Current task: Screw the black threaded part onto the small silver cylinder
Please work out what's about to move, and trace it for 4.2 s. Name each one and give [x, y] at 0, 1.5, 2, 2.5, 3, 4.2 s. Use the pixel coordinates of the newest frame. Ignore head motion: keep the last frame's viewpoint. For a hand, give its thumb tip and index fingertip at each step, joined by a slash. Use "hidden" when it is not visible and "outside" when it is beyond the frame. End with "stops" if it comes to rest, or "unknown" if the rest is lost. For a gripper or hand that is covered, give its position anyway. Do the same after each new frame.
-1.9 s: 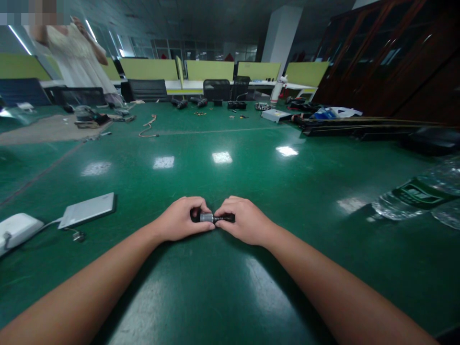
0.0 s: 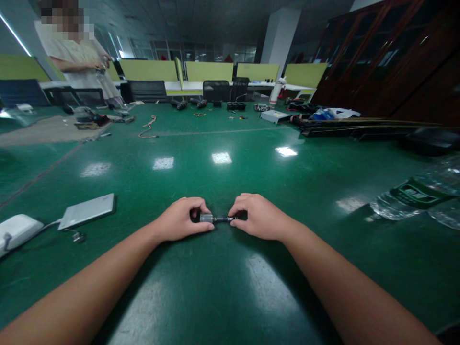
black threaded part: [236, 217] [226, 217] [226, 218] [227, 219] [229, 219] [242, 217]
right hand: [232, 223]/[228, 220] [221, 224]/[215, 219] [221, 225]/[215, 222] [225, 225]/[219, 222] [227, 224]/[223, 221] [240, 222]/[236, 221]

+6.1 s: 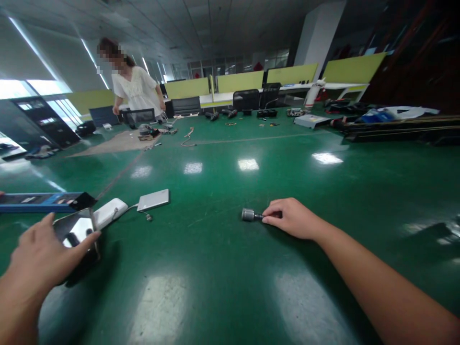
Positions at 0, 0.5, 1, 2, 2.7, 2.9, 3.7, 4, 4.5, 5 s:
smartphone: [76, 240] [76, 238] [75, 237] hidden [76, 225] [77, 224] [84, 219] stops

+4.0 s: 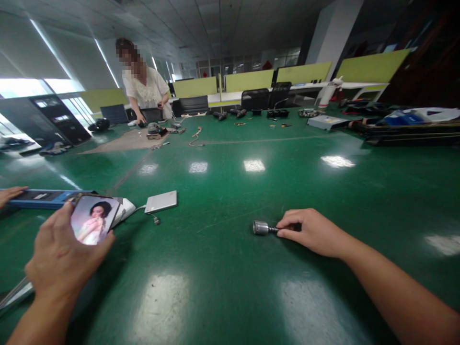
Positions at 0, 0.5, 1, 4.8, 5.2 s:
smartphone: [93, 222] [92, 222] [92, 223] hidden [111, 237]

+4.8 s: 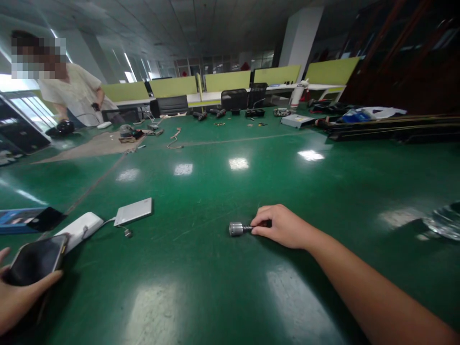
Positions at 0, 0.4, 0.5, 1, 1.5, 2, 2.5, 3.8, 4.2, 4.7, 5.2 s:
black threaded part: [252, 228] [250, 229] [250, 229] [252, 225] [253, 225] [264, 223] [267, 222] [253, 226] [258, 225] [265, 224] [271, 222]
right hand: [253, 231]/[250, 231] [251, 232]/[247, 231] [251, 233]/[247, 231] [247, 232]/[242, 225] [251, 231]/[247, 227] [260, 230]/[258, 227] [261, 229]/[258, 226] [250, 234]/[246, 227] [254, 232]/[251, 228] [259, 231]/[256, 228] [267, 228]/[264, 227]

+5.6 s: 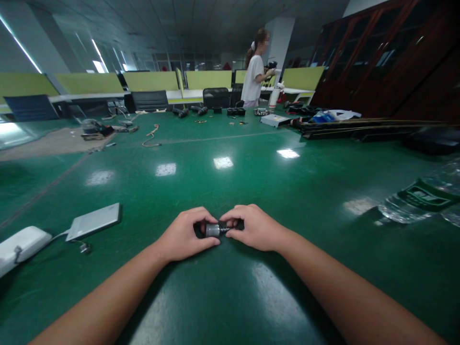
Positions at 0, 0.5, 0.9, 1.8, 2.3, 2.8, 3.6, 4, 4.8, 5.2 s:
black threaded part: [231, 226] [230, 229] [230, 229] [234, 227] [241, 225] [248, 221] [231, 227] stops
right hand: [229, 234]/[219, 226] [227, 236]/[220, 231] [225, 236]/[220, 230] [233, 233]/[227, 230] [237, 233]/[234, 229] [245, 229]/[242, 226] [229, 234]/[218, 227] [227, 234]/[221, 230] [228, 235]/[223, 232] [232, 235]/[226, 232]

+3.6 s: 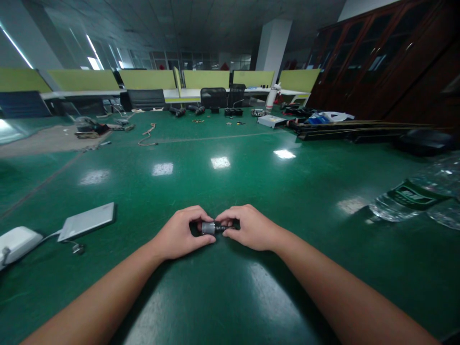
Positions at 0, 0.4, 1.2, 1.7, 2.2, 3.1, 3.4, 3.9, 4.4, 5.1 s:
black threaded part: [227, 226] [227, 227] [228, 228] [229, 227] [237, 225] [245, 222] [228, 226] stops
right hand: [225, 233]/[214, 226] [223, 233]/[217, 230] [224, 234]/[219, 231] [228, 234]/[222, 231] [233, 232]/[228, 228] [241, 230]/[236, 227] [231, 236]/[218, 221] [225, 239]/[218, 226] [220, 235]/[215, 225] [222, 234]/[217, 226]

